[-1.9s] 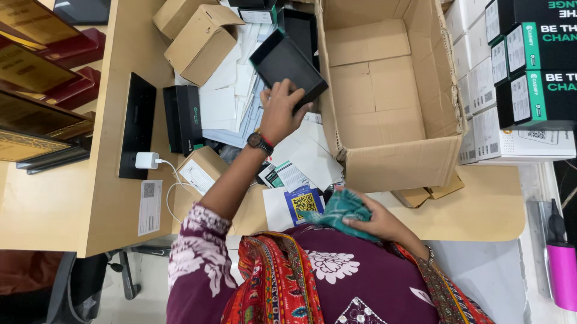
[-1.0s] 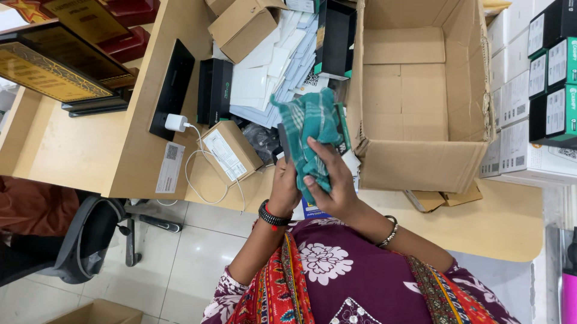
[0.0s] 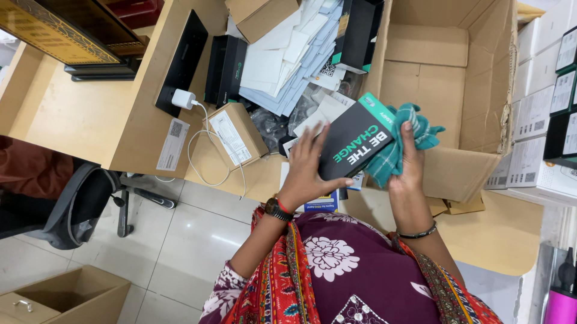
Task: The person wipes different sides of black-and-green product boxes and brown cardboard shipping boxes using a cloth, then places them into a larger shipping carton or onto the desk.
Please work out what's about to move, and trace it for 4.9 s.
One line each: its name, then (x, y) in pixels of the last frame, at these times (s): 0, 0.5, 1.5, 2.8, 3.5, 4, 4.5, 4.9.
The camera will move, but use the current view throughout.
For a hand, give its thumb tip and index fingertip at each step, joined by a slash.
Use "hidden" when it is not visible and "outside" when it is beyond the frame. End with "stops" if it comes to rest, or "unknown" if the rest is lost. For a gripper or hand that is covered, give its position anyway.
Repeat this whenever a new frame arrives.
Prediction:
teal checked cloth: (406, 142) (342, 145) (405, 79) (398, 138) (317, 187) (301, 172) (326, 148) (339, 192)
black-and-green product box lid: (357, 140) (331, 112) (324, 127) stops
black product box tray: hidden hidden (297, 87) (346, 151) (302, 137) (308, 148) (320, 154) (270, 126)
left hand: (345, 171)/(315, 122) (321, 140)/(317, 118) (277, 92)/(281, 98) (325, 151)/(319, 151) (289, 132)/(295, 115) (298, 142)/(307, 126) (317, 150)/(319, 129) (258, 126)/(269, 113)
right hand: (410, 123)/(403, 116) (327, 166)/(335, 150) (374, 128)/(384, 104) (403, 120)/(387, 116) (323, 196)/(315, 178) (331, 176)/(325, 157) (342, 151)/(343, 124) (346, 199)/(341, 181)

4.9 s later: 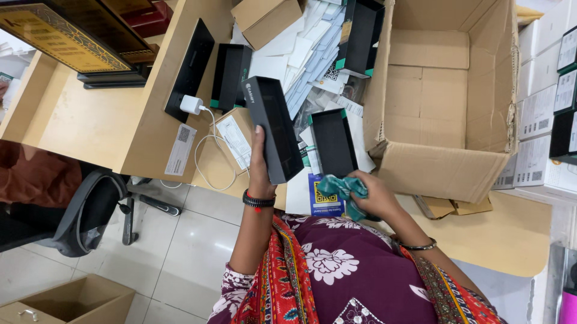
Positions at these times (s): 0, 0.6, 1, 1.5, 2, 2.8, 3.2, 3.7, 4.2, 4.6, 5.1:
teal checked cloth: (344, 191) (379, 214) stops
black-and-green product box lid: (333, 142) (336, 137) (328, 133) (321, 160) (329, 155) (318, 165) (312, 164) (367, 134) outside outside outside
black product box tray: (273, 129) (270, 144) (265, 153) (292, 150) (315, 152) hidden hidden hidden hidden hidden hidden
left hand: (261, 129)/(271, 115) (241, 147)/(275, 127) (243, 156)/(267, 139) (283, 156)/(300, 147) (322, 172)/(303, 133) (294, 159)/(298, 142) (288, 145)/(289, 133) (331, 157)/(331, 155) (432, 174)/(439, 148) (483, 171)/(492, 159) (418, 136)/(422, 129)
right hand: (350, 200)/(344, 182) (323, 167)/(331, 164) (367, 146)/(362, 146) (334, 172)/(340, 139) (329, 179)/(345, 134) (336, 166)/(332, 155) (334, 171)/(332, 162) (374, 161)/(375, 144) outside outside outside

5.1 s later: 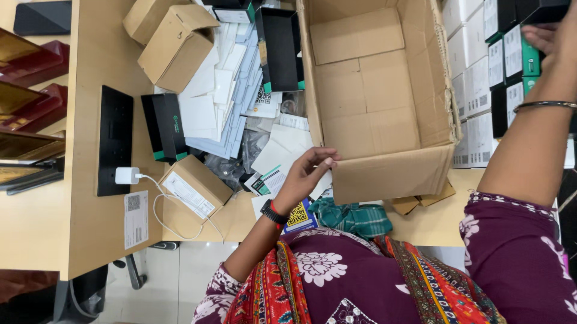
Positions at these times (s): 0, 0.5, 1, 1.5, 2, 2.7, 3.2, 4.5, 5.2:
teal checked cloth: (352, 218) (352, 218) (360, 207) (293, 182) (296, 162) (238, 138) (232, 136) (296, 183) (325, 176)
black-and-green product box: (165, 127) (165, 127) (165, 127) (165, 127) (165, 127) (196, 128) (179, 138) (224, 166) (235, 172)
left hand: (330, 163)/(335, 153) (249, 167)/(250, 157) (214, 189)/(215, 178) (271, 209)/(261, 181) (194, 130)/(176, 122) (204, 151)/(221, 146) (190, 160)/(204, 156) (203, 163)/(217, 155) (247, 227)/(229, 163)
right hand: outside/(561, 2) (456, 99)/(466, 84) (336, 231)/(326, 213) (273, 195)/(281, 166) (277, 177)/(285, 153) (187, 167)/(181, 131) (177, 187)/(166, 154) (260, 193)/(269, 168) (266, 174)/(267, 150)

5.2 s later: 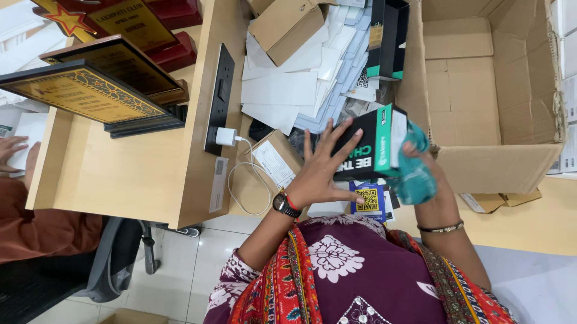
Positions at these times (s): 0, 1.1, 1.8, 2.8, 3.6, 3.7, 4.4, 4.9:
teal checked cloth: (413, 169) (371, 145) (333, 154) stops
black-and-green product box: (368, 144) (336, 161) (368, 165) outside outside outside outside hidden
black-and-green box with brown tape: (388, 40) (388, 40) (388, 40) (388, 40) (388, 40) (388, 40) (382, 45) (329, 74)
left hand: (361, 202)/(359, 136) (331, 150)/(345, 148) (348, 153)/(362, 148) outside outside outside (366, 79)/(367, 76) (315, 92)/(316, 85)
right hand: (401, 149)/(385, 130) (367, 148)/(370, 129) (405, 151)/(416, 120) outside outside outside (469, 182)/(458, 176) (347, 170)/(342, 148)

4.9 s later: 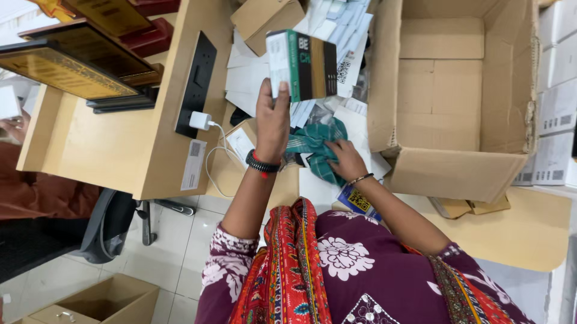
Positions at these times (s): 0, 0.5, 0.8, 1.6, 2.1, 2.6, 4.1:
teal checked cloth: (317, 148) (334, 131) (344, 133) (338, 105) (358, 200) (361, 173) (346, 119)
black-and-green box with brown tape: (302, 66) (311, 126) (312, 138) (325, 153) (311, 162) (338, 151) (294, 158)
left hand: (287, 84)/(291, 77) (309, 145)/(323, 142) (303, 151)/(317, 150) (332, 161)/(338, 168) (262, 128)/(275, 117) (338, 168)/(319, 123) (288, 146)/(292, 117)
right hand: (331, 164)/(326, 142) (327, 146)/(327, 120) (334, 126)/(342, 89) (350, 162)/(332, 125) (339, 188)/(340, 170) (369, 129)/(355, 131) (315, 119)/(328, 103)

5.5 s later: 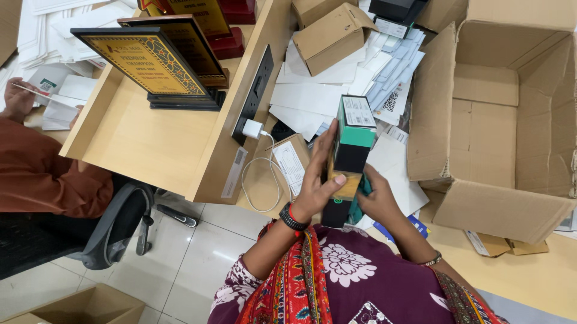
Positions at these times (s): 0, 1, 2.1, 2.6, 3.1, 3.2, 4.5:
teal checked cloth: (361, 196) (357, 182) stops
black-and-green box with brown tape: (349, 160) (509, 211) outside outside outside outside outside
left hand: (344, 177)/(331, 125) (495, 251)/(529, 194) outside outside outside outside (544, 186)/(546, 165)
right hand: (356, 189)/(353, 163) (548, 213)/(561, 183) outside outside outside outside outside

